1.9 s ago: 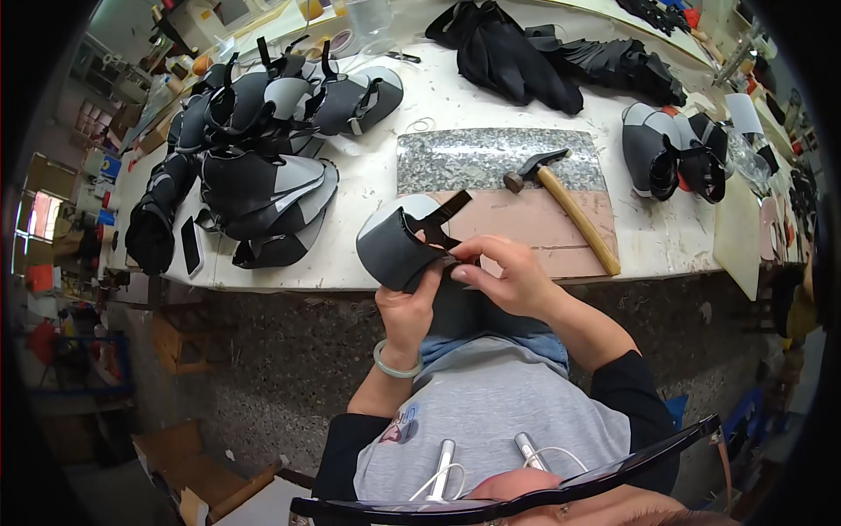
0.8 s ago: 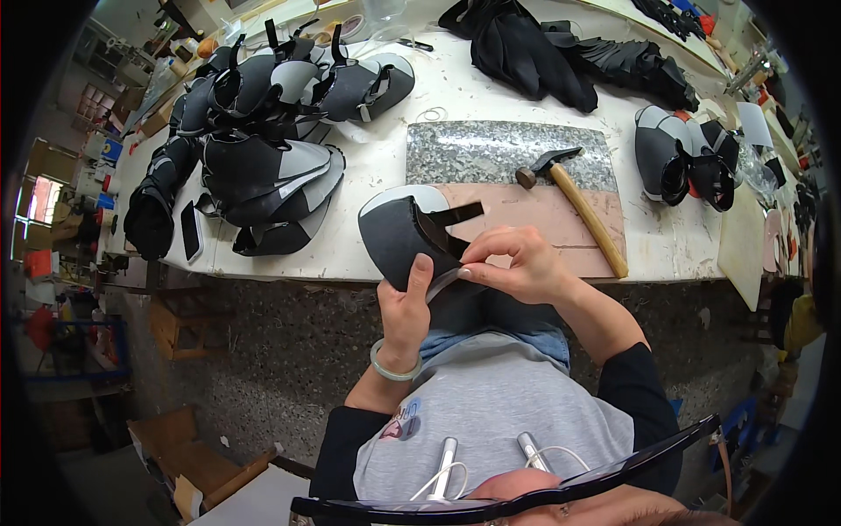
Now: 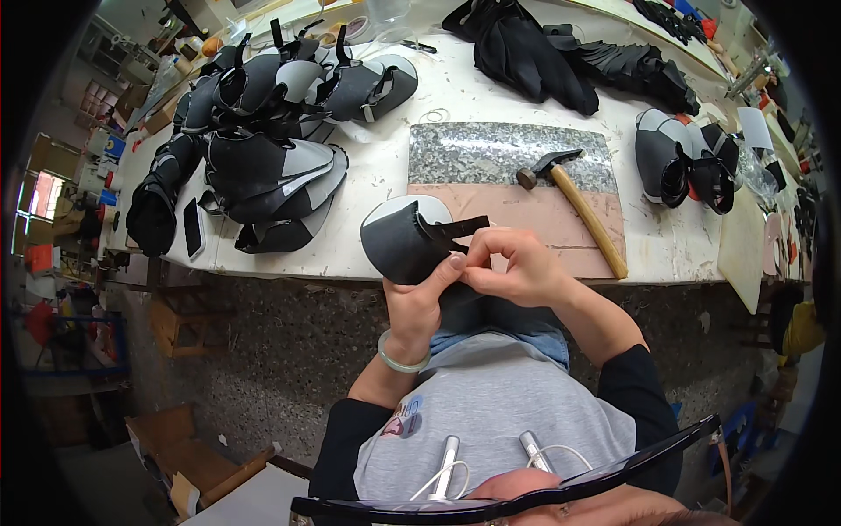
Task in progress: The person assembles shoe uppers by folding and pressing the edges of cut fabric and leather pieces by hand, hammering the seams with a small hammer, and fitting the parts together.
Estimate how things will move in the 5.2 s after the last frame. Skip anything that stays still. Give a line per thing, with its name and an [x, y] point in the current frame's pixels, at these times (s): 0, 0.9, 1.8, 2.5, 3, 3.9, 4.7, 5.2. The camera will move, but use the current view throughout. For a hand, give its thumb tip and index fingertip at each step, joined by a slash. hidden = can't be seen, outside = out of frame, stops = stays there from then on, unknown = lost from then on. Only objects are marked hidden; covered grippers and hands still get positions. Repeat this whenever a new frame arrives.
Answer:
wooden-handled hammer: [574, 197] [574, 197] [574, 197] [574, 197] [574, 197] [574, 197] [569, 193] [511, 210]
black and grey shoe upper: [405, 241] [392, 248] [392, 249] [391, 248] [373, 241] [381, 293] [394, 264] [390, 267]
left hand: [459, 259]/[451, 248] [435, 252]/[411, 216] [429, 249]/[413, 224] [418, 237]/[413, 226] [377, 257]/[387, 246] [401, 308]/[393, 288] [419, 263]/[409, 253] [411, 264]/[398, 247]
right hand: [468, 278]/[471, 271] [461, 264]/[451, 252] [460, 258]/[452, 255] [455, 257]/[451, 250] [426, 256]/[426, 249] [404, 288]/[409, 292] [562, 174]/[571, 156] [503, 220]/[511, 196]

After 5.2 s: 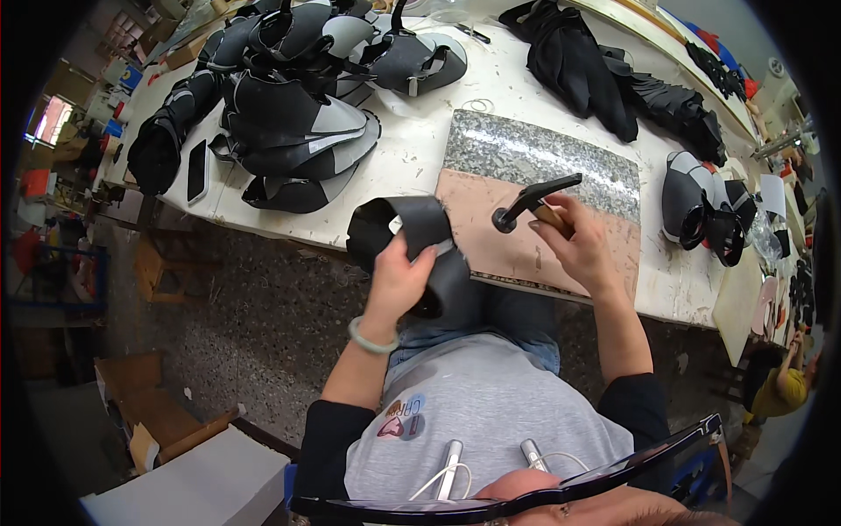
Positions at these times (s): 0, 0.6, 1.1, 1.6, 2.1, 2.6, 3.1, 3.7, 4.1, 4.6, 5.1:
wooden-handled hammer: [549, 217] [556, 228] [562, 231] [536, 244] [497, 260] [504, 261] [510, 265] [515, 245] [498, 248] [512, 258] [559, 212]
black and grey shoe upper: [410, 247] [369, 333] [314, 312] [401, 254] [395, 253] [402, 258] [432, 269] [432, 267] [430, 264] [428, 265] [470, 285]
left hand: [433, 249]/[423, 228] [366, 342]/[362, 312] [338, 308]/[328, 302] [442, 263]/[416, 236] [427, 256]/[405, 225] [421, 246]/[414, 253] [441, 258]/[427, 274] [431, 250]/[417, 262] [436, 250]/[417, 261] [436, 253]/[423, 270] [456, 269]/[457, 261]
right hand: [538, 226]/[550, 203] [546, 241]/[556, 217] [554, 245]/[563, 222] [523, 259]/[532, 234] [480, 267]/[473, 250] [486, 268]/[481, 254] [495, 271]/[492, 258] [493, 253]/[490, 235] [479, 253]/[475, 240] [496, 263]/[489, 247] [548, 212]/[556, 195]

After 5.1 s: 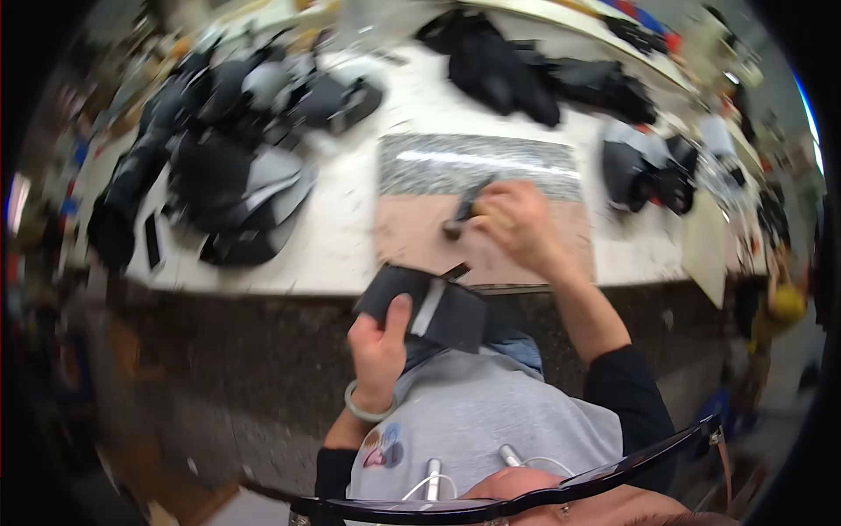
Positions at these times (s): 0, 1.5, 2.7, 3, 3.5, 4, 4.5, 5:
wooden-handled hammer: [489, 214] [494, 226] [555, 220] stops
black and grey shoe upper: [423, 306] [629, 161] stops
black and grey shoe upper: hidden hidden [422, 72] [439, 175] [416, 221] [410, 242] [413, 240] [419, 243]
left hand: [402, 295]/[402, 287] [284, 229]/[280, 214] [375, 177]/[388, 157] [390, 255]/[357, 225] [425, 284]/[420, 247] [429, 290]/[409, 253] [423, 282]/[416, 251] [427, 276]/[435, 254]
right hand: [478, 217]/[483, 199] [502, 249]/[498, 220] [518, 221]/[536, 181] [428, 261]/[426, 213] [438, 281]/[435, 270] [454, 288]/[440, 284] [447, 283]/[444, 279] [453, 294]/[464, 290]

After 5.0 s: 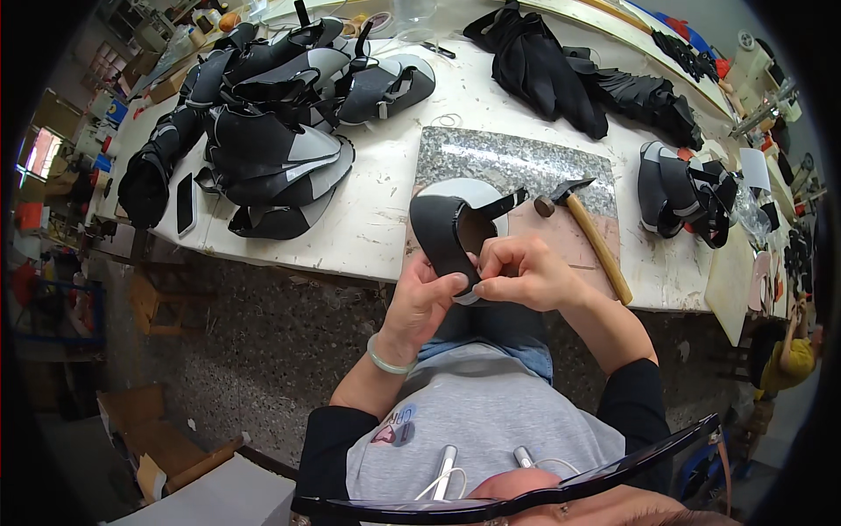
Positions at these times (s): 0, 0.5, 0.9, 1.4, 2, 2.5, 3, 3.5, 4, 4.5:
wooden-handled hammer: [587, 227] [587, 227] [587, 227] [587, 227] [587, 227] [586, 221] [511, 260] [490, 263] [489, 239] [489, 236]
black and grey shoe upper: [453, 234] [449, 232] [437, 225] [436, 226] [292, 340] [400, 280] stops
left hand: [456, 267]/[467, 247] [461, 262]/[466, 246] [451, 270]/[423, 224] [433, 268]/[421, 218] [313, 339]/[291, 311] [420, 279]/[409, 262] [421, 274]/[409, 261] [407, 262]/[401, 248] [405, 263]/[398, 267] [409, 264]/[407, 265]
right hand: [479, 289]/[491, 286] [478, 282]/[485, 283] [479, 255]/[466, 253] [467, 256]/[462, 252] [332, 327]/[337, 323] [575, 206]/[587, 189] [485, 269]/[482, 259] [469, 269]/[462, 264] [456, 247]/[452, 229] [454, 242]/[447, 227]

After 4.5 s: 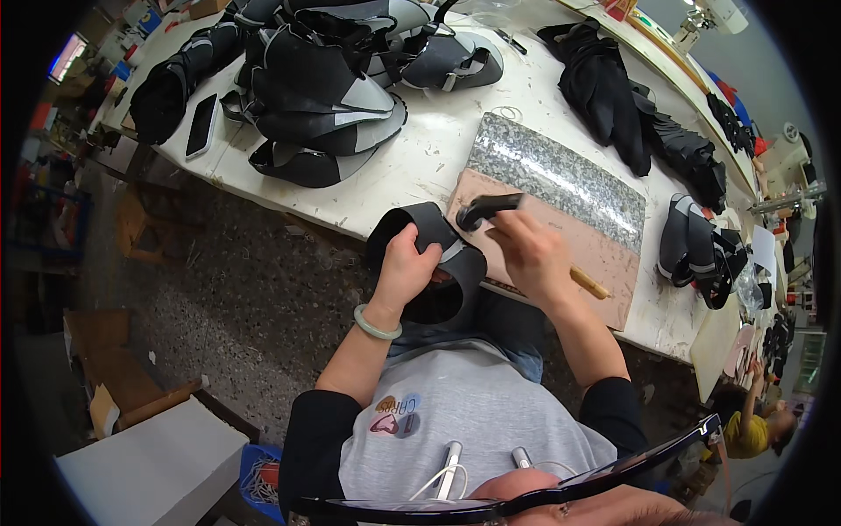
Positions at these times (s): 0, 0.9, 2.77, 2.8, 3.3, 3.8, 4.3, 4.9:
wooden-handled hammer: [528, 239] [582, 236] [578, 245] stops
black and grey shoe upper: [428, 258] [476, 267] [693, 238] [692, 238] [692, 223] [690, 220] [685, 226] [685, 226]
stack of black and grey shoe uppers: [678, 247] [678, 247] [688, 239] [687, 239] [687, 224] [685, 219] [679, 225] [679, 225]
left hand: [439, 246]/[435, 247] [477, 273]/[469, 269] [520, 299]/[529, 295] [520, 298]/[528, 294] [508, 295]/[518, 294] [518, 302]/[526, 301] [528, 305]/[534, 304] [536, 297]/[541, 295]
right hand: [496, 237]/[495, 221] [562, 232]/[558, 220] [663, 270]/[686, 258] [664, 267]/[687, 256] [665, 266]/[679, 252] [658, 255]/[689, 238] [721, 248]/[734, 248] [695, 312]/[700, 310]

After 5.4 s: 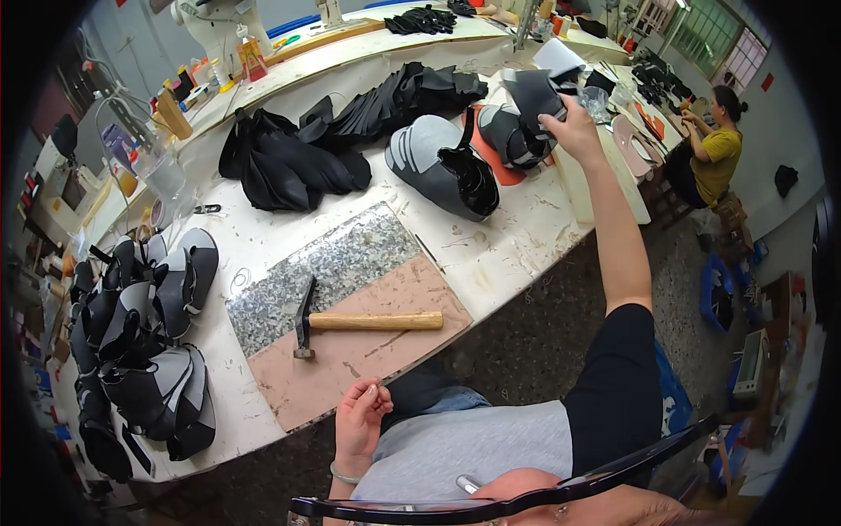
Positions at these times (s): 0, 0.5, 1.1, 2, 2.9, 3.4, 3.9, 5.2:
wooden-handled hammer: [356, 321] [356, 321] [356, 321] [345, 318] [391, 284] stops
black and grey shoe upper: [149, 385] [149, 385] [149, 385] [146, 383] [259, 375] [248, 404] [242, 413] [259, 407]
small stack of black and grey shoe uppers: [523, 121] [531, 128] [525, 129] [507, 140] stops
left hand: [370, 391]/[376, 382] [366, 393]/[372, 385] [379, 383]/[386, 377] [112, 391]/[98, 397] [299, 423]/[261, 407] [299, 432]/[279, 416] [276, 424]/[257, 415] [249, 425]/[263, 399]
right hand: [542, 120]/[552, 103] [522, 168]/[526, 150] [535, 176]/[537, 150] [358, 316]/[345, 293] [297, 409]/[292, 393] [298, 425]/[288, 413] [288, 420]/[277, 409] [283, 443]/[286, 435]

